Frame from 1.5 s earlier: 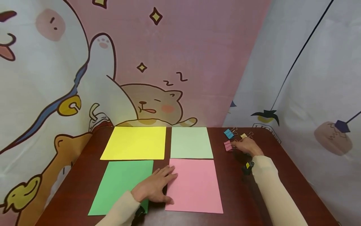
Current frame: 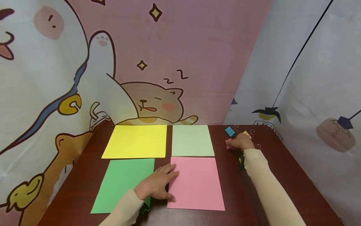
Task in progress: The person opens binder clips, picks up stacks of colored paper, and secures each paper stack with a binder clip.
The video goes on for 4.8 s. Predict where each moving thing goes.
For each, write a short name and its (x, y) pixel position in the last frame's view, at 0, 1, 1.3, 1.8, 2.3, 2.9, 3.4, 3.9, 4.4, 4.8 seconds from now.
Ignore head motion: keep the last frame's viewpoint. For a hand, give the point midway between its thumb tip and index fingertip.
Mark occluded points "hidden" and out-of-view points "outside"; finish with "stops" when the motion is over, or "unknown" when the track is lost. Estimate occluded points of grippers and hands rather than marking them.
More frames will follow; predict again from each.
right hand: (237, 146) (240, 141) (239, 136) (238, 142) (238, 143) (242, 141) (241, 139) (240, 139) stops

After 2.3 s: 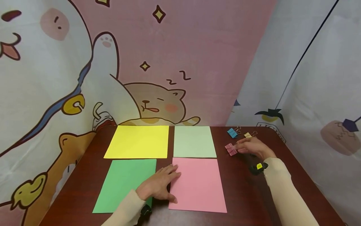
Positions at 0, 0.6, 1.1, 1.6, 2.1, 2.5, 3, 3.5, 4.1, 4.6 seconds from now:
pink binder clip: (231, 149) (232, 145) (231, 142) (230, 142) stops
left hand: (183, 188) (184, 184) (182, 169) (182, 166) (182, 168) (184, 171) (184, 171) stops

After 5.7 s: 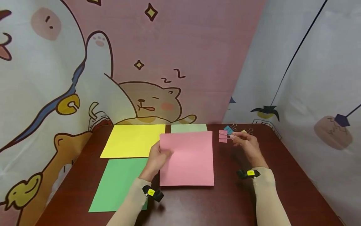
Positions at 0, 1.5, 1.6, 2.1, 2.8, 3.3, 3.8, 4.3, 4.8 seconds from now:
pink paper stack: (187, 158) hidden (183, 146) (183, 146) (185, 146) (185, 146) (184, 152) (186, 161) (188, 170)
pink binder clip: (223, 136) (212, 138) (212, 139) (213, 139) (208, 140) (207, 140) (207, 146) (208, 156) (209, 164)
right hand: (236, 135) (225, 136) (225, 136) (225, 136) (221, 137) (220, 138) (220, 145) (221, 156) (222, 164)

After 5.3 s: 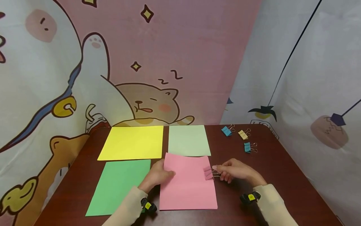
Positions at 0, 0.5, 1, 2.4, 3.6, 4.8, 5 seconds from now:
left hand: (176, 168) (173, 174) (172, 175) (176, 156) (180, 143) unknown
right hand: (221, 172) (222, 175) (223, 176) (239, 147) (261, 140) (258, 149) (257, 149)

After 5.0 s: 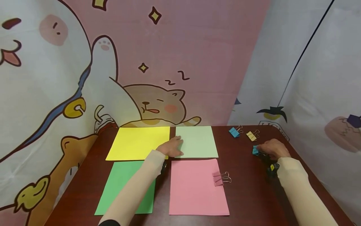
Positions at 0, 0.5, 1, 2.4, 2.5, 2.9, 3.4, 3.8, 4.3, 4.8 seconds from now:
pale green paper stack: (195, 142) (195, 142) (195, 142) (196, 141) (197, 142) (197, 141) (197, 140) (197, 138) (196, 136) (194, 132)
teal binder clip: (256, 150) (254, 149) (250, 148) (250, 150) (250, 150) (249, 150) (249, 149) (249, 146) (244, 139) (241, 136)
right hand: (266, 151) (264, 148) (259, 145) (260, 148) (261, 148) (261, 148) (260, 145) (261, 143) (256, 138) (254, 135)

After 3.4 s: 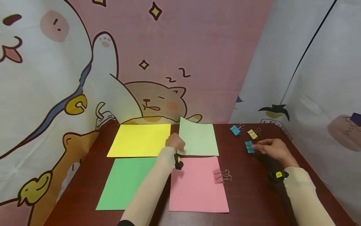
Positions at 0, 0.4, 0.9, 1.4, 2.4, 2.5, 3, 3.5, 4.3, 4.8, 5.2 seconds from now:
pale green paper stack: (197, 138) (198, 136) (196, 133) (195, 129) (194, 127) (194, 127) (195, 128) (196, 129) (196, 128) (193, 127) (192, 129)
teal binder clip: (250, 147) (250, 144) (245, 137) (242, 134) (230, 129) (228, 128) (224, 130) (221, 129) (218, 128) (214, 126) (212, 127)
left hand: (186, 147) (185, 142) (183, 143) (184, 141) (183, 139) (182, 139) (182, 139) (183, 139) (184, 139) (182, 140) (182, 141)
right hand: (261, 144) (262, 141) (257, 136) (255, 133) (242, 128) (241, 128) (236, 128) (233, 128) (229, 127) (224, 124) (222, 127)

